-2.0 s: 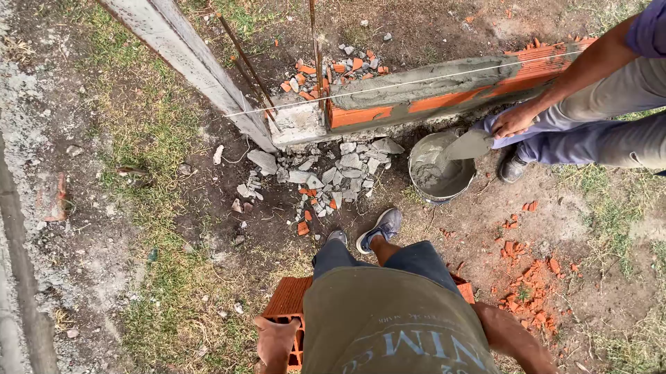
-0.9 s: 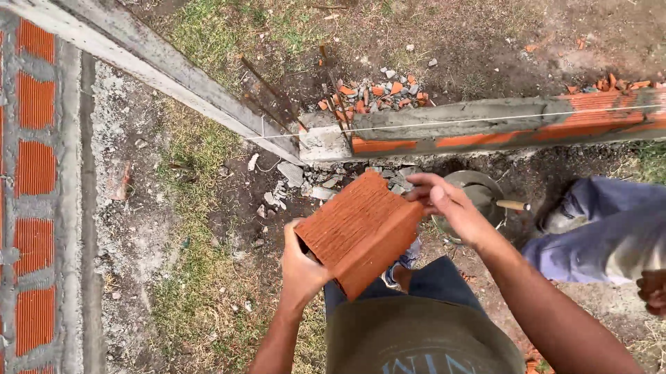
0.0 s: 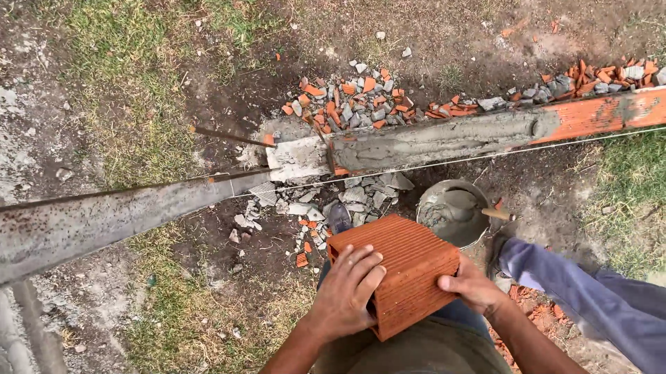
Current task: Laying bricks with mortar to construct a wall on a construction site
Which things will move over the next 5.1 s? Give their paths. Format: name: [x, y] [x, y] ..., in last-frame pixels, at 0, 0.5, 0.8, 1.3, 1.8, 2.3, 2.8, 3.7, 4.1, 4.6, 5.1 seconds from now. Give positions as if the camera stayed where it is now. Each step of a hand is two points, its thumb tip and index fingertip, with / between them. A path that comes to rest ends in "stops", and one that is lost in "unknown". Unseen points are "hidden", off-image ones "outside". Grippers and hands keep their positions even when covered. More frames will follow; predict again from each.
orange hollow clay brick: [398, 275] [464, 160] [457, 114] [393, 142] [416, 100] [438, 127] [456, 124] [410, 136] [380, 147] stops
left hand: [378, 306]/[383, 267] [352, 262]/[338, 233] [358, 237]/[352, 230] [350, 176]/[343, 170] [373, 183]/[380, 181] [390, 113]/[421, 114] [400, 106]/[407, 101] [355, 212]/[359, 214] [340, 174]/[339, 174] [345, 170]/[342, 170] [346, 174]/[345, 173]
right hand: [445, 283]/[430, 252] [487, 181]/[498, 154] [484, 112]/[485, 105] [415, 130]/[413, 125] [446, 125]/[443, 96] [496, 179]/[482, 131] [528, 108]/[491, 114] [445, 123]/[438, 120] [404, 134]/[404, 119] [401, 137]/[401, 122] [400, 141]/[401, 129]

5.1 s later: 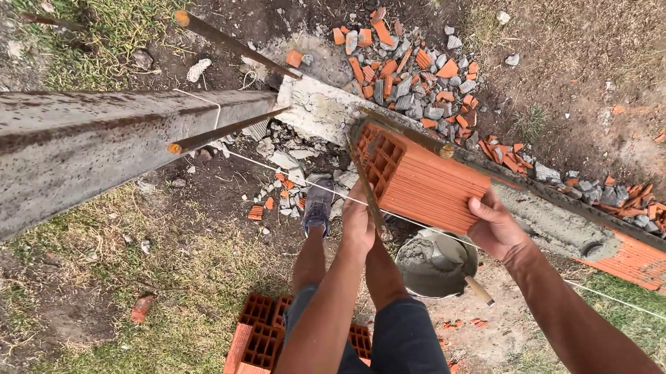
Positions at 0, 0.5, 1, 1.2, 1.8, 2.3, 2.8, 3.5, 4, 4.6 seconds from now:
bricklaying trowel with wooden handle: [456, 258] [456, 258] [456, 258] [456, 258] [456, 258] [449, 259] [444, 315] outside [514, 329] [442, 180]
left hand: [371, 186]/[367, 180] [371, 183]/[367, 180] [359, 202]/[360, 187] [352, 254]/[347, 262] [337, 311]/[338, 296] [274, 324]/[269, 301] [417, 261]/[426, 245] [366, 291]/[381, 280] [388, 284]/[401, 262] [377, 239]/[398, 205]
right hand: [468, 198]/[471, 174] [465, 203]/[471, 170] [477, 201]/[484, 175] [503, 202]/[514, 179] [492, 327]/[505, 330] [466, 275]/[462, 301] [416, 360]/[425, 353] outside [484, 341]/[468, 338] [429, 248]/[418, 259]

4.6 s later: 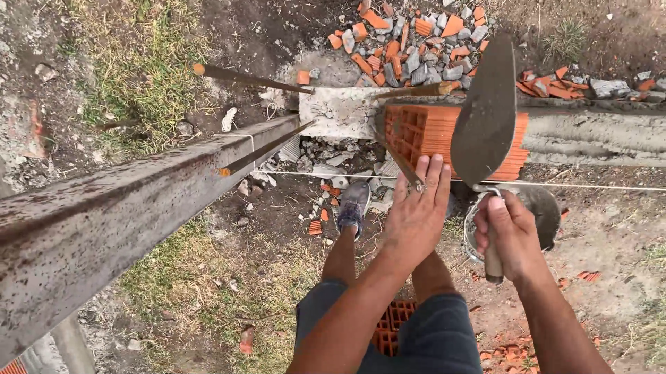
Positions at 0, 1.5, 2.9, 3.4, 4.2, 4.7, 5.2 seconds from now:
bricklaying trowel with wooden handle: [485, 130] [527, 157] [604, 186] [479, 143] [625, 183] [379, 195] [396, 180]
left hand: [437, 207]/[446, 167] [429, 161]/[478, 124] [426, 159]/[481, 127] [427, 162]/[477, 128] [426, 167]/[475, 129] [423, 172]/[472, 125] [423, 166]/[483, 127]
right hand: [493, 197]/[485, 212] [527, 227]/[511, 233] [571, 249]/[550, 250] [515, 215]/[504, 215] [602, 249]/[586, 246] [394, 215]/[386, 210] [405, 188]/[394, 183]

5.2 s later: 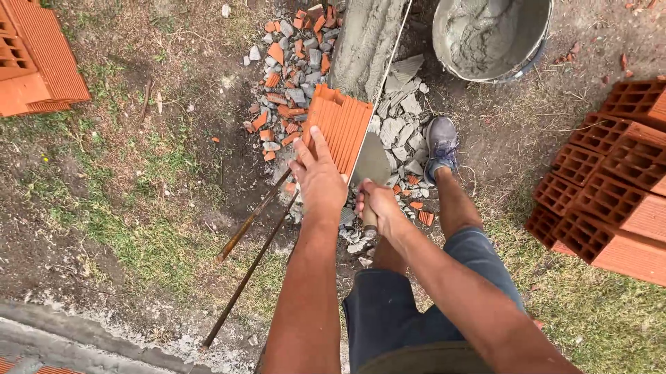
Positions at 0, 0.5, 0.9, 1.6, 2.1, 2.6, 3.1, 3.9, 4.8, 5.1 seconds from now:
bricklaying trowel with wooden handle: [371, 166] [406, 103] [628, 87] outside [275, 68] [258, 74] [335, 31] [315, 55] [544, 30] [447, 140]
left hand: [333, 182]/[312, 127] [338, 179]/[312, 129] [339, 182]/[312, 132] [329, 184]/[318, 131] [344, 168]/[324, 141] [333, 163]/[312, 142] [332, 168]/[313, 145] [329, 161]/[315, 147] [343, 149]/[324, 136] [340, 153]/[322, 132]
right hand: [366, 180]/[358, 187] [416, 133]/[404, 134] outside/[648, 58] outside [301, 54]/[317, 33] [279, 60]/[292, 41] [380, 56]/[382, 65] [361, 72]/[362, 78] [575, 69]/[560, 73] [471, 191]/[482, 195]

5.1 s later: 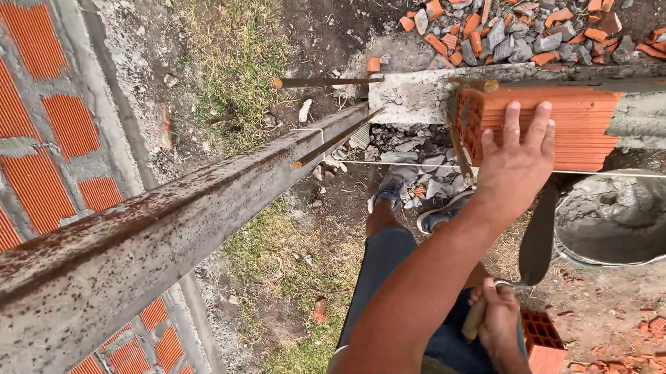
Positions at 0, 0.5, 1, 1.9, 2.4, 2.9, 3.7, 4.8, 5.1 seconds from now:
bricklaying trowel with wooden handle: [536, 244] [407, 237] [412, 229] [502, 208] [513, 188] outside [592, 145] [622, 161] [644, 197]
left hand: [528, 154]/[548, 125] [534, 156]/[540, 139] [527, 155]/[532, 134] [517, 158]/[592, 116] [516, 158]/[589, 114] [506, 165]/[547, 123] [489, 158]/[545, 123] [491, 159]/[541, 123] [492, 159]/[539, 121]
right hand: [486, 278]/[487, 289] [415, 206]/[418, 213] [420, 195]/[417, 202] [463, 220]/[453, 216] [468, 197]/[460, 195] [558, 261]/[575, 240] [507, 219]/[521, 206] [518, 226]/[536, 210] [524, 250]/[546, 233]

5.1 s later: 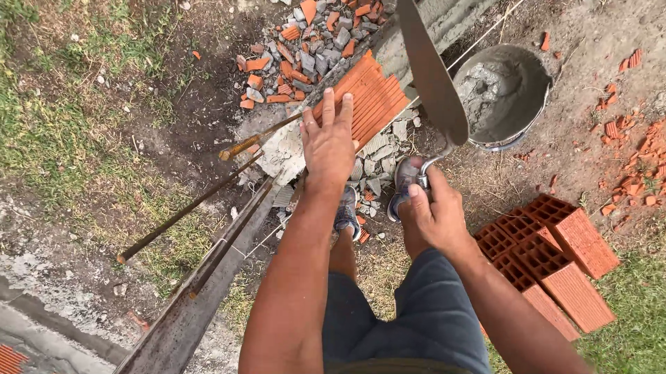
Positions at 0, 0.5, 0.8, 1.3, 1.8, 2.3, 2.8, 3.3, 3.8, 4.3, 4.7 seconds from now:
bricklaying trowel with wooden handle: [437, 88] [457, 207] [371, 180] [366, 110] [368, 109] [372, 108] [374, 109] [374, 106] [388, 116] [403, 116] [384, 188]
left hand: [347, 144]/[345, 96] [379, 83]/[350, 45] [377, 85]/[348, 51] [371, 86]/[346, 46] [341, 107]/[336, 93] [345, 98]/[334, 56] [350, 98]/[338, 58] [362, 95]/[346, 69] [364, 89]/[344, 58] stops
right hand: [414, 187]/[417, 161] [424, 236]/[426, 231] [401, 232]/[402, 234] [396, 178]/[393, 177] [388, 174]/[389, 174] [391, 169]/[389, 172] [390, 171]/[390, 174] [387, 171]/[390, 170] [384, 179]/[385, 177] [390, 185]/[388, 182] [368, 203]/[367, 219]

